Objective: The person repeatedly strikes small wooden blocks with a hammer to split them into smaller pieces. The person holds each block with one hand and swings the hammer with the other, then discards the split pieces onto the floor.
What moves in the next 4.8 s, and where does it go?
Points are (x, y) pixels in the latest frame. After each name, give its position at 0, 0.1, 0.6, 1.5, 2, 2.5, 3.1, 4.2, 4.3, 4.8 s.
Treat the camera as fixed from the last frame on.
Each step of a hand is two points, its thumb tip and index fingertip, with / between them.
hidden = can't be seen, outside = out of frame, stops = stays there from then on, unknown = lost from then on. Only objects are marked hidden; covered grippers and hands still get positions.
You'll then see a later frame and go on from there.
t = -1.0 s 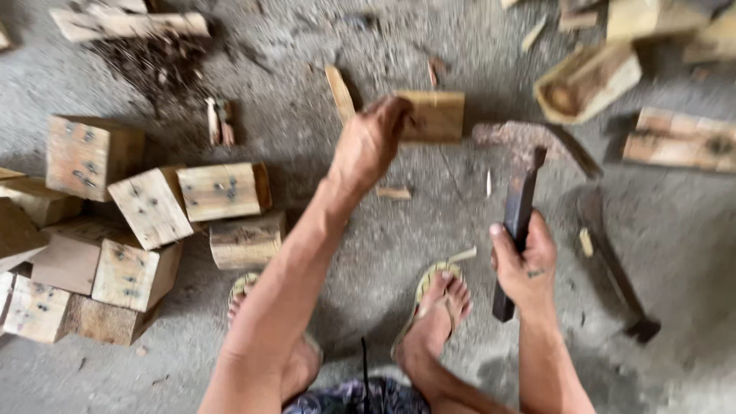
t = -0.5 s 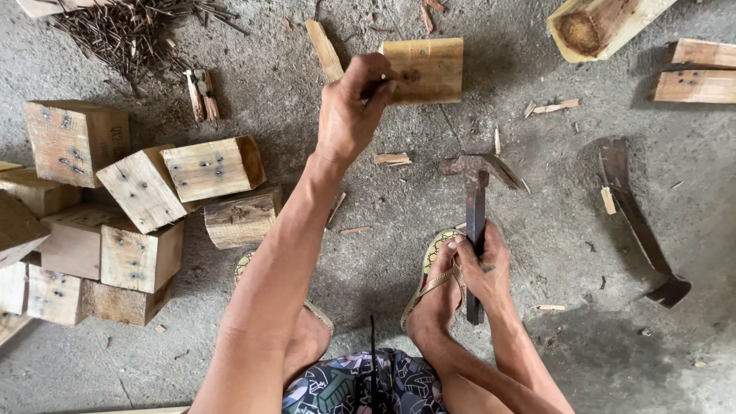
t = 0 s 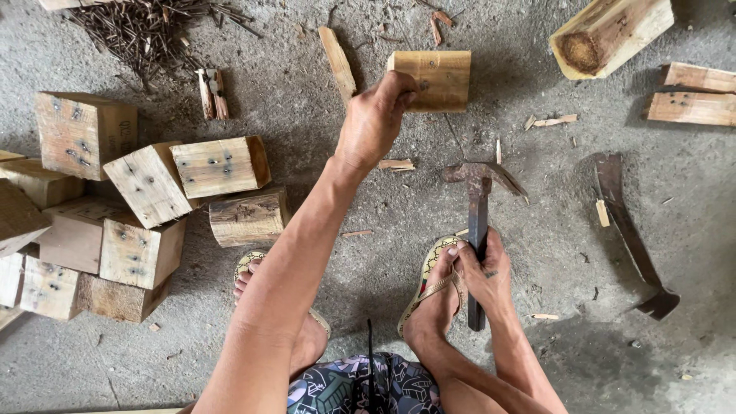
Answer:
claw hammer with dark handle: (478, 219) (479, 217) (498, 155) (481, 135) (521, 122) (501, 123) (553, 94) (537, 109) (604, 56) (577, 54)
small tan wooden block: (431, 82) (431, 82) (431, 82) (431, 82) (436, 78) (440, 79) (444, 76) stops
left hand: (408, 93)/(407, 91) (407, 93)/(408, 92) (418, 92)/(412, 71) (423, 92)/(411, 70) (416, 117)/(416, 43) (419, 115)/(419, 48) (421, 115)/(421, 46) (424, 117)/(425, 51) (423, 117)/(426, 54) (419, 125)/(419, 56)
right hand: (463, 243)/(468, 234) (464, 243)/(470, 233) (478, 193)/(496, 172) (474, 179)/(489, 157) (491, 172)/(511, 157) (499, 163)/(510, 155) (522, 138)/(527, 131) (529, 145)/(536, 129) (551, 120)/(562, 104) (546, 112)/(547, 102)

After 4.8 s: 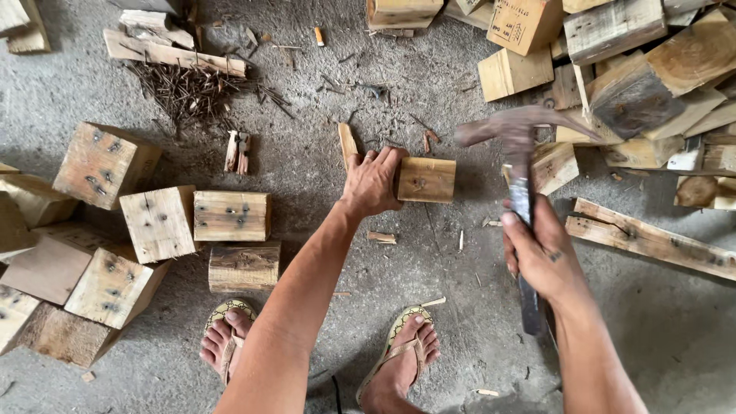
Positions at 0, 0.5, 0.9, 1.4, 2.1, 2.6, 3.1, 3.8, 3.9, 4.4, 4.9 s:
claw hammer with dark handle: (521, 190) (477, 203) (523, 183) (468, 241) (523, 249) (543, 270) (504, 261) (502, 237) (597, 300) (490, 285) (412, 309)
small tan wooden block: (427, 181) (420, 180) (431, 183) (429, 184) (429, 184) (429, 183) (428, 185) (431, 184) (430, 184) (430, 175) (416, 193)
left hand: (396, 209)/(405, 159) (396, 210)/(405, 163) (400, 216)/(405, 163) (401, 216)/(406, 164) (400, 216)/(407, 162) (399, 214)/(406, 162) (400, 218)/(406, 164) (405, 212)/(407, 162) (404, 215)/(408, 163) (414, 202)/(405, 156) (386, 186)/(386, 168)
right hand: (499, 224)/(499, 216) (484, 215)/(488, 199) (501, 221)/(507, 209) (452, 276)/(465, 267) (479, 274)/(497, 266) (477, 266)/(496, 261) (458, 267)/(477, 263) (472, 262)/(491, 257) (511, 289)/(532, 278) (455, 302)/(462, 302) (400, 331)/(409, 329)

